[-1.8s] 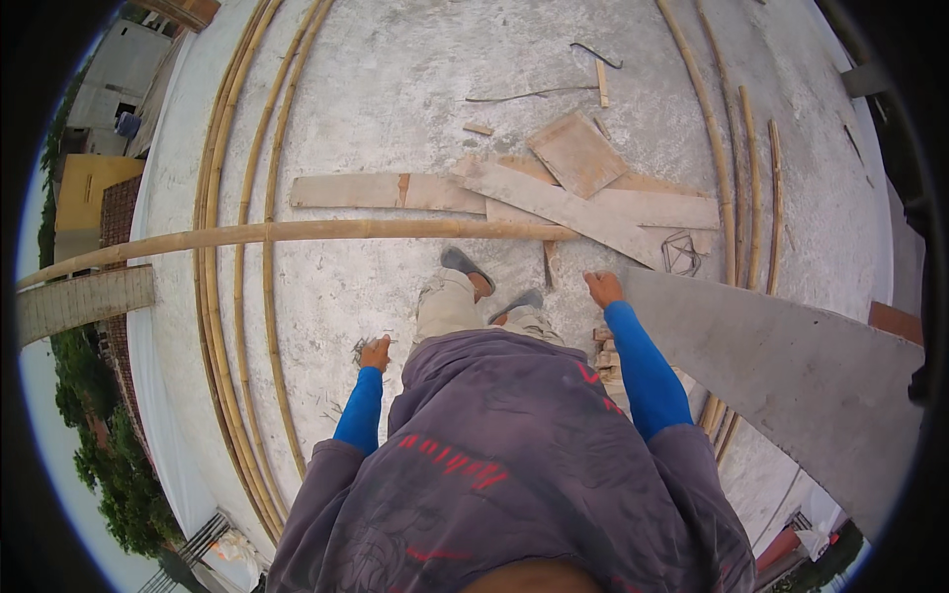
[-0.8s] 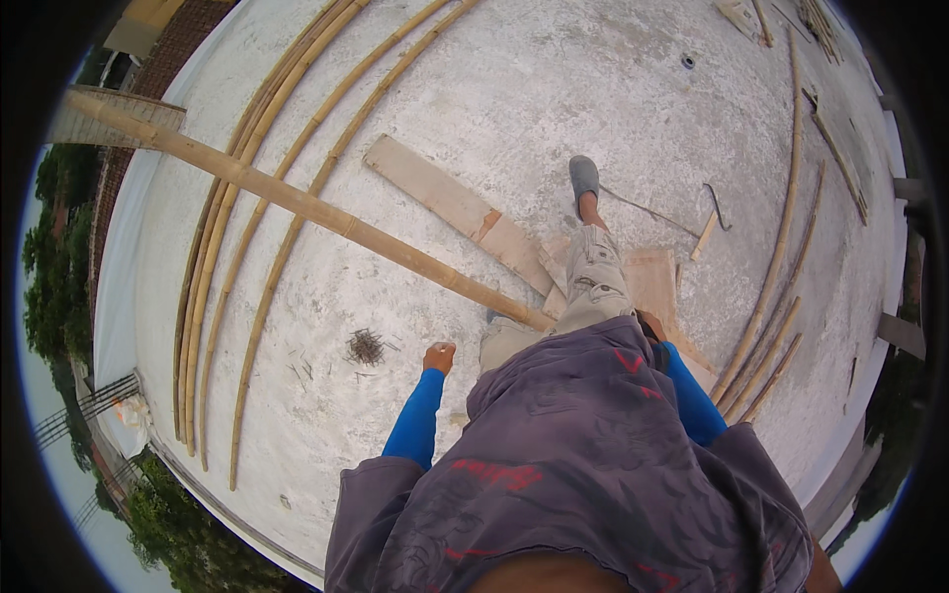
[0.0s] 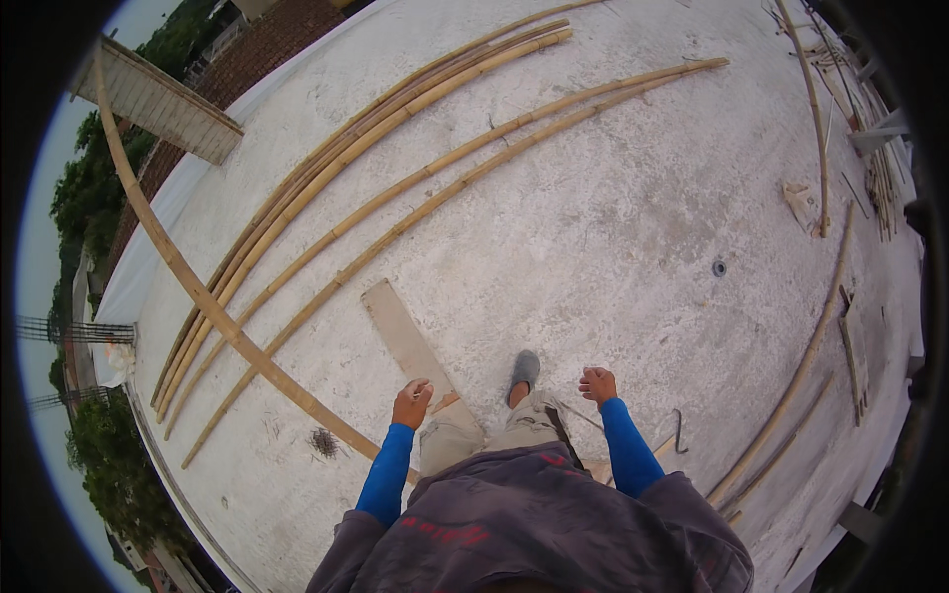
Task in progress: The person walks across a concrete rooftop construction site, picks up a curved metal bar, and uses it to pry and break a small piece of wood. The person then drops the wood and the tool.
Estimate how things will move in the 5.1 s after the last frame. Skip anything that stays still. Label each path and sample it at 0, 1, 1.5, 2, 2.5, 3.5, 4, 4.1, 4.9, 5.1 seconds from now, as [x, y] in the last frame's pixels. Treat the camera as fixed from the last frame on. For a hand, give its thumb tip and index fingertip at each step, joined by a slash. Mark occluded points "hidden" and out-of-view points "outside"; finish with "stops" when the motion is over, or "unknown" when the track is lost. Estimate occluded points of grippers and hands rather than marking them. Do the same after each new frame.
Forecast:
left hand: [429, 388]/[425, 381] [545, 98]/[541, 103] [546, 181]/[534, 186] [672, 115]/[665, 118] [752, 118]/[746, 117] [823, 189]/[819, 189] [862, 196]/[858, 196] [862, 195]/[858, 196] [855, 195]/[851, 196] [865, 165]/[861, 166]
right hand: [585, 369]/[584, 372] [667, 260]/[662, 271] [696, 234]/[694, 242] [768, 204]/[763, 211] [777, 218]/[771, 219] [848, 283]/[845, 285] [860, 278]/[857, 278] [863, 281]/[861, 282] [886, 234]/[884, 238] [884, 219]/[882, 223]

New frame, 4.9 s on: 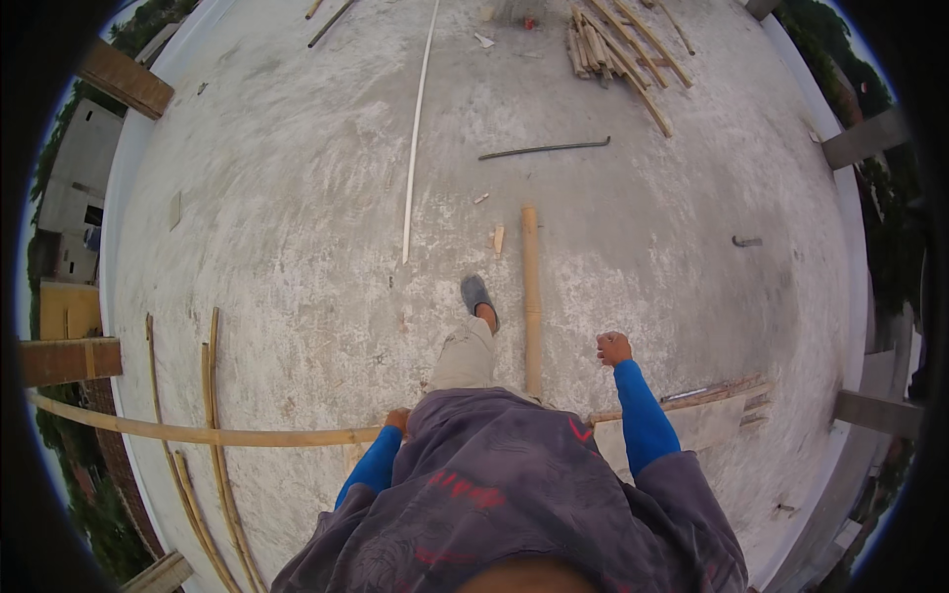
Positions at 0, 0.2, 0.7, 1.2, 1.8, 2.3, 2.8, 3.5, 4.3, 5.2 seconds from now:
left hand: [413, 412]/[412, 413] [391, 297]/[391, 299] [381, 266]/[380, 273] [394, 41]/[404, 63] outside [504, 1]/[499, 9] [500, 40]/[497, 46] [479, 47]/[480, 48] [460, 41]/[458, 46] [405, 17]/[403, 24]
right hand: [598, 335]/[600, 338] [570, 308]/[572, 313] [564, 250]/[566, 261] [431, 7]/[437, 1] [567, 52]/[582, 73] [465, 91]/[448, 114] [458, 121]/[444, 143] [495, 138]/[486, 161] [486, 155]/[488, 174] [503, 20]/[520, 27]

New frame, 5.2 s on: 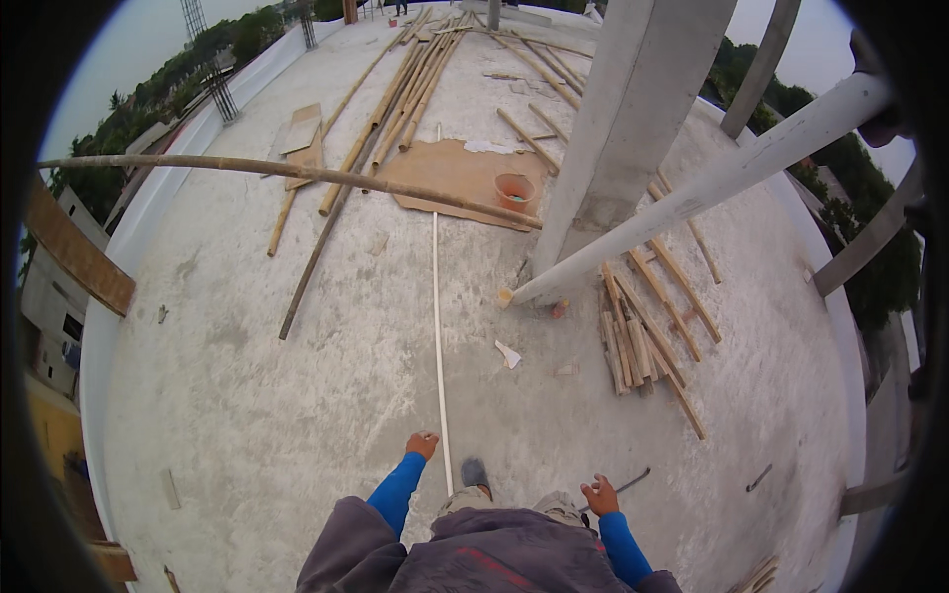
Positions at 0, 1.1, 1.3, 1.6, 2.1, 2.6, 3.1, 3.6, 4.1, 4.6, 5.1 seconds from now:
left hand: [436, 437]/[433, 438] [450, 453]/[446, 452] [459, 457]/[455, 457] [469, 462]/[466, 461] [537, 418]/[535, 414] [613, 448]/[608, 446] [571, 397]/[570, 394] [595, 474]/[591, 471] [616, 492]/[613, 488] outside outside
right hand: [586, 488]/[601, 478] [590, 525]/[597, 527] [576, 543]/[581, 549] [538, 563]/[538, 572] [476, 535]/[468, 536] [491, 530]/[477, 530] [443, 451]/[427, 445] [478, 518]/[461, 518] outside outside outside

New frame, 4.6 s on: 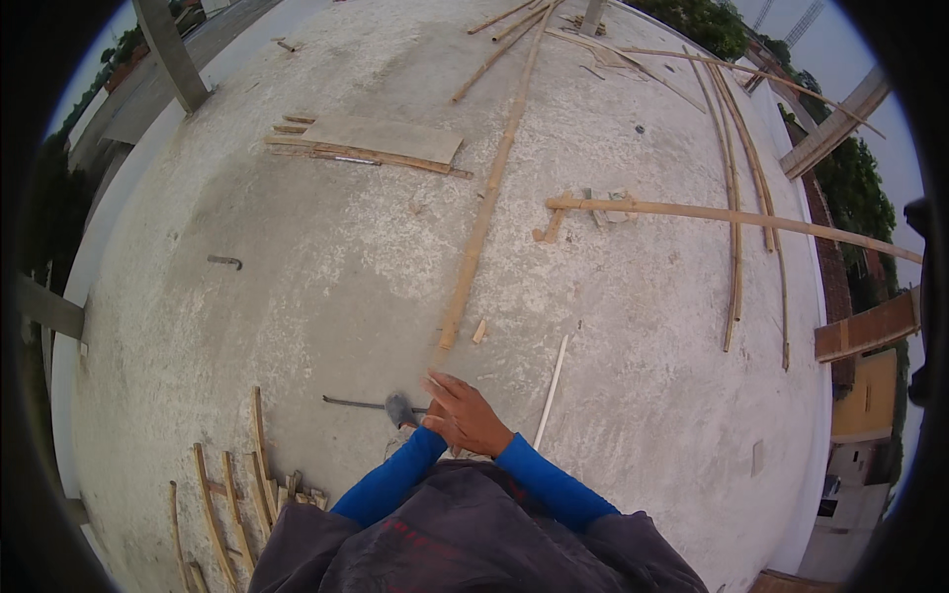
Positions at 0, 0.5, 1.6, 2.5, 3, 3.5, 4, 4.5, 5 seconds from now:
left hand: [444, 385]/[473, 397] [375, 364]/[443, 354] [464, 395]/[477, 399] [357, 453]/[376, 451] [359, 476]/[365, 481] [344, 479]/[350, 484] [354, 458]/[358, 462] [362, 489]/[368, 493] [411, 483]/[415, 485]
right hand: [432, 424]/[432, 383] [502, 393]/[505, 376] [494, 450]/[463, 404] [573, 452]/[573, 451] [505, 406]/[518, 397] [501, 458]/[514, 451] [509, 439]/[525, 431] [502, 421]/[517, 408] [523, 374]/[532, 365]

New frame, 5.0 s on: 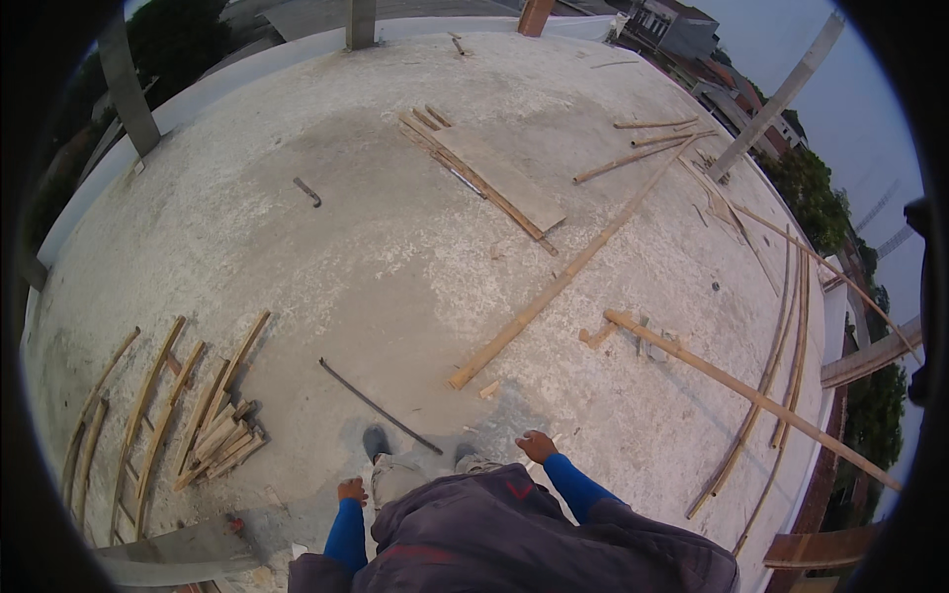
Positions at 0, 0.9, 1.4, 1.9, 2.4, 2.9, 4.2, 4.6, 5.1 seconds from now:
left hand: [357, 476]/[359, 481] [368, 555]/[367, 555] outside [394, 576]/[402, 577] [365, 574]/[372, 575] [366, 579]/[370, 580] [260, 458]/[264, 463] [265, 459]/[271, 468] [155, 342]/[163, 347]
right hand: [515, 442]/[525, 439] [447, 467]/[452, 463] [390, 462]/[394, 452] [339, 478]/[341, 465] [387, 448]/[391, 437] [373, 469]/[381, 459] [321, 362]/[331, 388] [305, 329]/[319, 334] [271, 281]/[281, 282]

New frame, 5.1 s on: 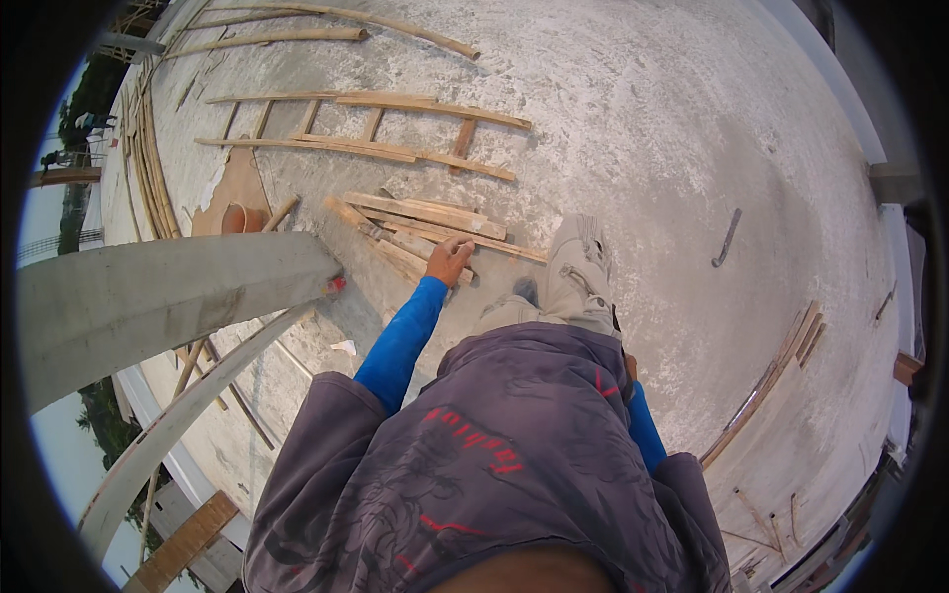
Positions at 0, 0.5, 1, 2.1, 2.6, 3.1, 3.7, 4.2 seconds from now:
left hand: [470, 249]/[470, 247] [477, 293]/[475, 298] [489, 231]/[486, 240] [463, 283]/[459, 285] [388, 295]/[393, 300] [407, 264]/[404, 269] [416, 296]/[413, 302] [374, 255]/[378, 265]
right hand: [611, 353]/[612, 360] [643, 192]/[644, 204] [620, 101]/[624, 113] [577, 138]/[585, 146] [514, 165]/[523, 170] [575, 175]/[586, 182] [519, 161]/[527, 169] [514, 151]/[524, 161]

